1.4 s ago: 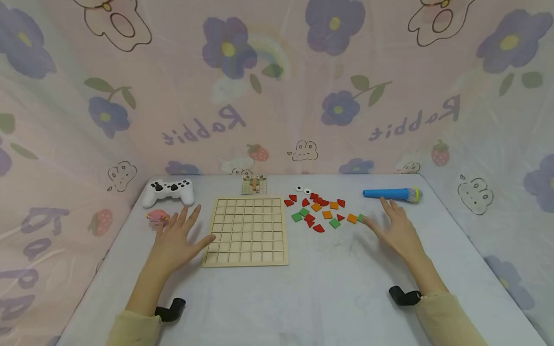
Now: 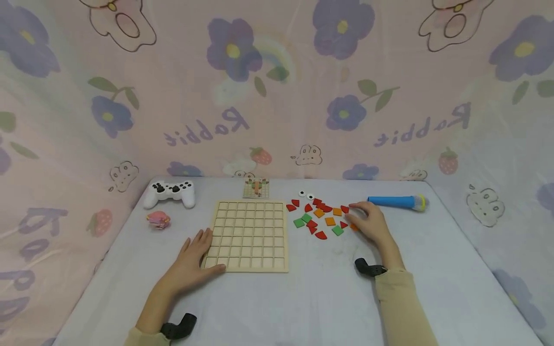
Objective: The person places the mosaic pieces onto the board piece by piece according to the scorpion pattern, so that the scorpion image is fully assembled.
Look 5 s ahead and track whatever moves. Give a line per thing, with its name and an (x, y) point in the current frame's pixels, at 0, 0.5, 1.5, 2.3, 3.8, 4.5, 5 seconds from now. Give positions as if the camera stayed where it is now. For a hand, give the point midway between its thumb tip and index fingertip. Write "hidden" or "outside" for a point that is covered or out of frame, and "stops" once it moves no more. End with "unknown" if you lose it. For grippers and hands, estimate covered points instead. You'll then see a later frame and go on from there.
red quarter-circle mosaic piece: (345, 209) (345, 208) (346, 208) (347, 208) (282, 209) (278, 213) (278, 214)
right hand: (351, 210) (351, 210) (352, 210) (350, 209) (281, 213) stops

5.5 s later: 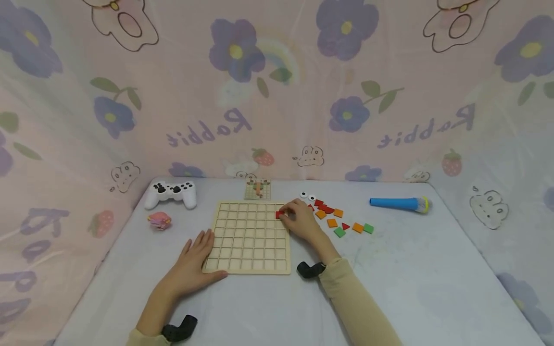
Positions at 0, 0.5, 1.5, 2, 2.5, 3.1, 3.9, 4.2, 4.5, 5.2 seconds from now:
red quarter-circle mosaic piece: (328, 210) (328, 210) (328, 210) (329, 209) (330, 207) (330, 207) (330, 206) (330, 205) (327, 200) (286, 201)
right hand: (282, 215) (285, 208) (334, 210) (332, 211) (334, 207) (333, 208) (336, 206) (336, 206) (332, 201) (291, 202)

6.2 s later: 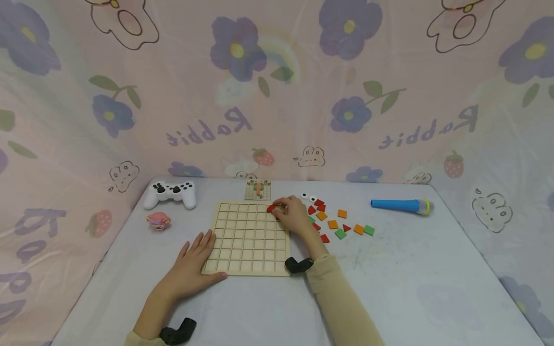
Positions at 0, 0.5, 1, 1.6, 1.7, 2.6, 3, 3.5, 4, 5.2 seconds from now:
green square mosaic piece: (340, 234) (340, 234) (340, 234) (340, 234) (340, 234) (340, 234) (340, 234) (340, 234) (339, 232) (321, 215)
right hand: (275, 208) (275, 207) (276, 208) (278, 202) (279, 201) (336, 212) (345, 221) (346, 233) (345, 234) (327, 218)

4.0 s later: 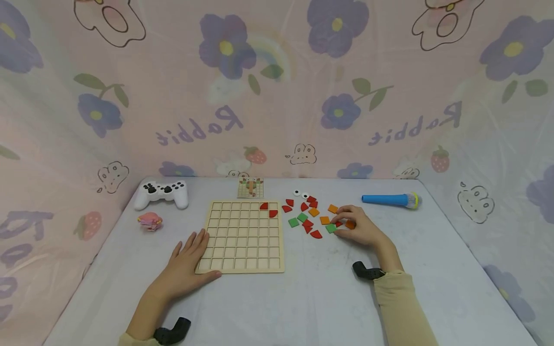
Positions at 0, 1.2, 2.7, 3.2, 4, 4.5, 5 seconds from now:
green square mosaic piece: (331, 228) (314, 211) (264, 213) stops
right hand: (337, 229) (319, 214) (269, 215) (268, 215) (271, 210) (307, 193) (328, 199)

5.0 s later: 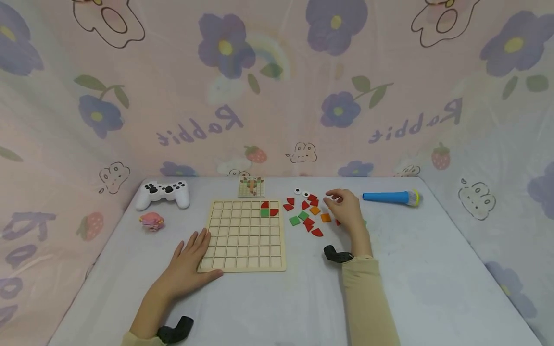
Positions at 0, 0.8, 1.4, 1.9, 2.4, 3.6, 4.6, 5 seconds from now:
white eye mosaic piece: (306, 194) (306, 194) (306, 194) (306, 194) (305, 194) (288, 194) (256, 202) (256, 205)
right hand: (329, 197) (320, 203) (321, 203) (316, 199) (310, 195) (290, 192) (258, 203) (255, 204)

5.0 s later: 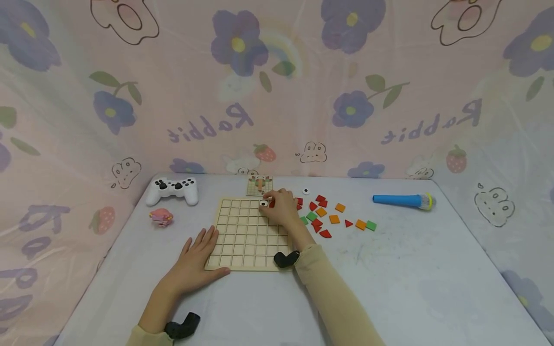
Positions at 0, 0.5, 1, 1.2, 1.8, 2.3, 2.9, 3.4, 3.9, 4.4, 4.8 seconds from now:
right hand: (263, 203) (265, 203) (268, 195) (279, 191) (325, 200) (331, 204) (328, 204) stops

